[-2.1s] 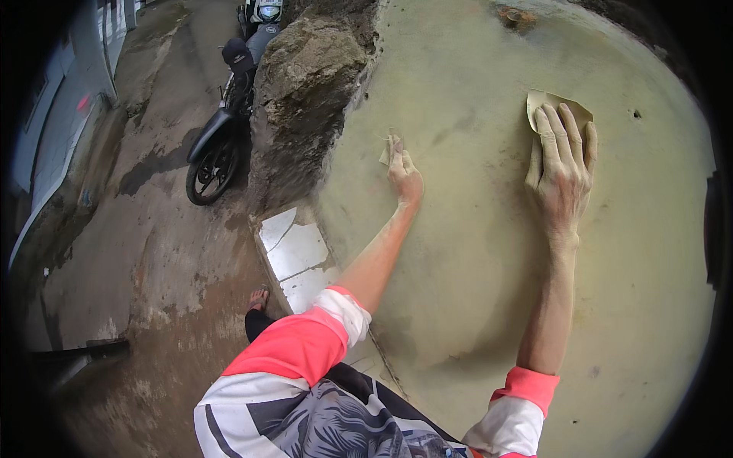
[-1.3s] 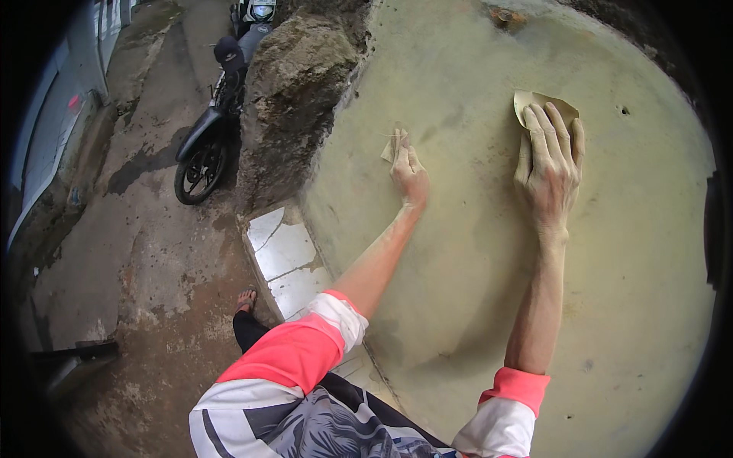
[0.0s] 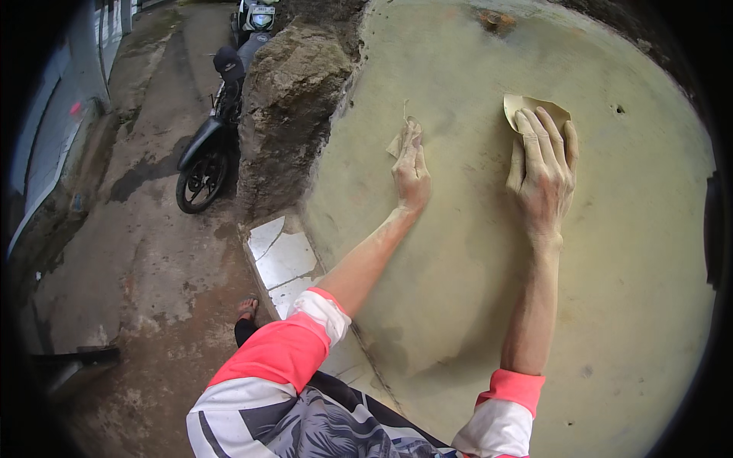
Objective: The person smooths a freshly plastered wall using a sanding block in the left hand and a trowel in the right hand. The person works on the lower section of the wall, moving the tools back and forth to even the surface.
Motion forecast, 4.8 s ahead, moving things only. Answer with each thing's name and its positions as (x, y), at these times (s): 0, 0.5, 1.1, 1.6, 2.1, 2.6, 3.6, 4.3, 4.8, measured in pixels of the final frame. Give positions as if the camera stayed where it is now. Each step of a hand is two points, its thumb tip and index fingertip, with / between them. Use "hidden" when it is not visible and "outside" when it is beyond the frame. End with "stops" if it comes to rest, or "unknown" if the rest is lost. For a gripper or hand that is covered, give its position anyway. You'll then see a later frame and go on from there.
curled yellow sandpaper sheet: (535, 113) (535, 111) (535, 111) (532, 113) (535, 112) (533, 111) (537, 116) (529, 128) (479, 274)
folded reddish sandpaper piece: (401, 137) (392, 154) (403, 174) (397, 124) (412, 141) (411, 132) (376, 158) (368, 195) (394, 312)
left hand: (420, 151)/(417, 129) (399, 160)/(400, 140) (407, 180)/(411, 157) (410, 134)/(407, 110) (414, 146)/(415, 122) (422, 147)/(421, 125) (383, 161)/(379, 146) (374, 199)/(372, 184) (394, 312)/(400, 307)
right hand: (526, 142)/(521, 114) (526, 141)/(522, 113) (528, 146)/(522, 114) (526, 147)/(522, 115) (527, 140)/(522, 112) (526, 140)/(522, 112) (529, 140)/(526, 114) (522, 153)/(516, 128) (466, 300)/(470, 287)

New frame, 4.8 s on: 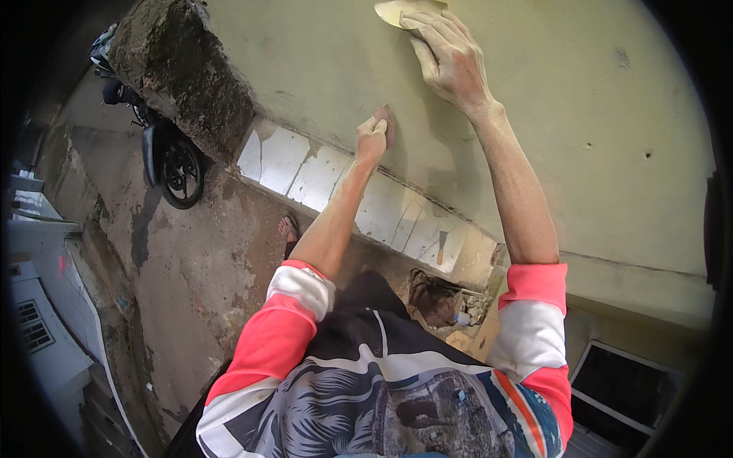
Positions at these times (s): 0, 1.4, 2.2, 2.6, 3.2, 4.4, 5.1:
curled yellow sandpaper sheet: (407, 13) (323, 280) (312, 205) (244, 124) (260, 5) hidden (222, 23)
folded reddish sandpaper piece: (386, 124) hidden hidden (251, 130) (271, 27) (272, 20) (240, 30)
metal putty knife: (442, 243) (443, 242) (358, 88) (291, 69) (269, 64) (305, 84) (329, 72)
left hand: (385, 122)/(390, 116) (323, 277)/(323, 277) (307, 201)/(308, 197) (246, 136)/(246, 126) (269, 29)/(271, 8) (268, 15)/outside (230, 29)/(226, 22)
right hand: (418, 45)/(409, 30) (436, 261)/(445, 260) (390, 108)/(391, 89) (330, 83)/(330, 64) (314, 85)/(315, 70) (328, 91)/(322, 74) (332, 83)/(320, 68)

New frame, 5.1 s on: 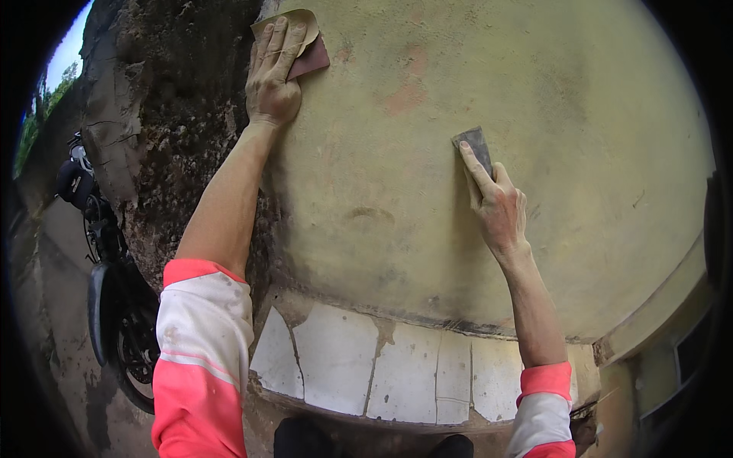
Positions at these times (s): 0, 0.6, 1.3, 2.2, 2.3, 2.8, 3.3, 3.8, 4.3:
metal putty knife: (474, 152) (457, 158) (443, 94) (443, 79) (440, 62) (457, 76) (455, 38) (496, 61) (490, 14)
right hand: (472, 175)/(463, 141) (450, 177)/(446, 145) (438, 115)/(429, 83) (435, 99)/(432, 70) (433, 80)/(432, 52) (446, 95)/(443, 68) (444, 51)/(443, 33) (486, 70)/(482, 47) (481, 27)/(479, 13)

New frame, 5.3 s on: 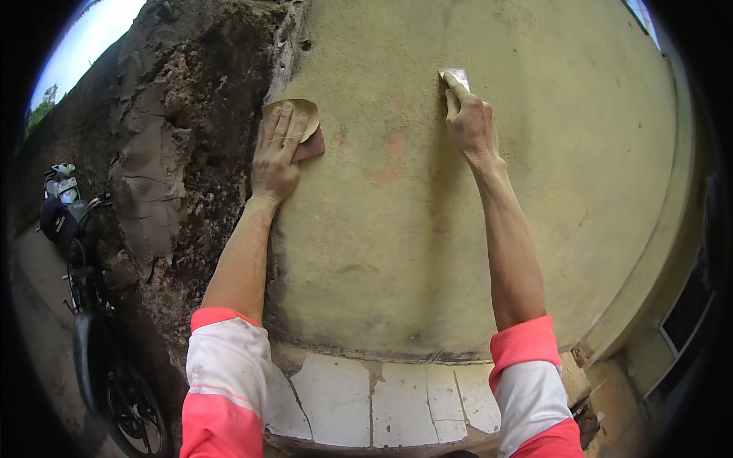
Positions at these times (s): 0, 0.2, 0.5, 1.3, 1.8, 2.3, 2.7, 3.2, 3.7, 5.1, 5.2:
curled yellow sandpaper sheet: (292, 119) (292, 117) (290, 122) (292, 123) (299, 120) (306, 117) (303, 121) (308, 119) (306, 120) (304, 123) (294, 125)
folded reddish sandpaper piece: (312, 147) (313, 145) (310, 148) (310, 149) (317, 148) (323, 147) (320, 150) (326, 148) (323, 149) (322, 149) (312, 151)
metal putty knife: (456, 82) (457, 67) (451, 101) (414, 95) (370, 81) (351, 42) (352, 47) (351, 16) outside (379, 27) (384, 81)
right hand: (452, 95)/(447, 80) (450, 77)/(445, 62) (446, 107)/(438, 88) (416, 104)/(405, 85) (373, 100)/(360, 82) (358, 62)/(339, 40) (355, 63)/(338, 44) (354, 29)/(340, 15) (346, 3)/outside (376, 32)/(367, 22) (386, 96)/(373, 80)

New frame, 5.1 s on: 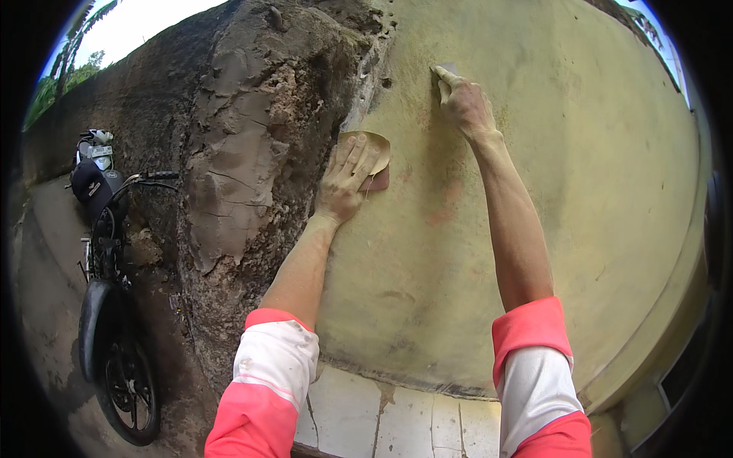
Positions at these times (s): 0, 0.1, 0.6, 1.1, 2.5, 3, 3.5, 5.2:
curled yellow sandpaper sheet: (365, 152) (356, 152) (356, 150) (339, 212) (341, 212) (350, 212) stops
folded reddish sandpaper piece: (379, 180) (370, 180) (369, 178) (350, 237) (352, 239) (361, 240) stops
metal putty knife: (446, 74) (444, 127) (438, 133) (445, 179) (398, 156) (376, 125) (384, 129) (425, 172)
left hand: (368, 175)/(378, 147) (359, 175)/(368, 148) (359, 173)/(369, 145) (340, 235)/(349, 210) (345, 235)/(352, 211) (351, 236)/(360, 212) stops
right hand: (444, 80)/(435, 67) (444, 142)/(434, 124) (438, 146)/(427, 129) (449, 191)/(431, 171) (400, 175)/(384, 158) (377, 144)/(367, 128) (381, 148)/(371, 129) (439, 198)/(425, 183)

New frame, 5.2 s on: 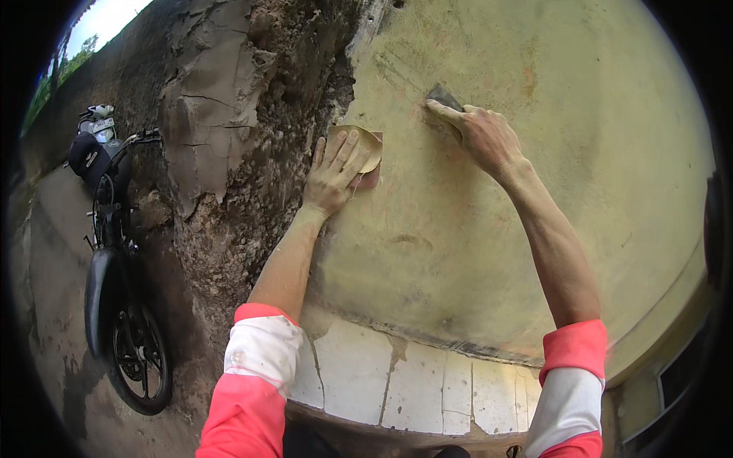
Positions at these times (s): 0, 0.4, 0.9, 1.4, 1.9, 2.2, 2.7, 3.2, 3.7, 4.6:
metal putty knife: (444, 101) (436, 103) (443, 92) (445, 99) (429, 98) (443, 121) (393, 102) (398, 118) (396, 117) (393, 96)
right hand: (460, 130)/(444, 113) (444, 123)/(425, 105) (457, 115)/(431, 92) (449, 119)/(431, 100) (436, 122)/(419, 103) (441, 141)/(425, 122) (408, 124)/(389, 113) (409, 137)/(384, 120) (397, 133)/(381, 113) (399, 117)/(383, 91)

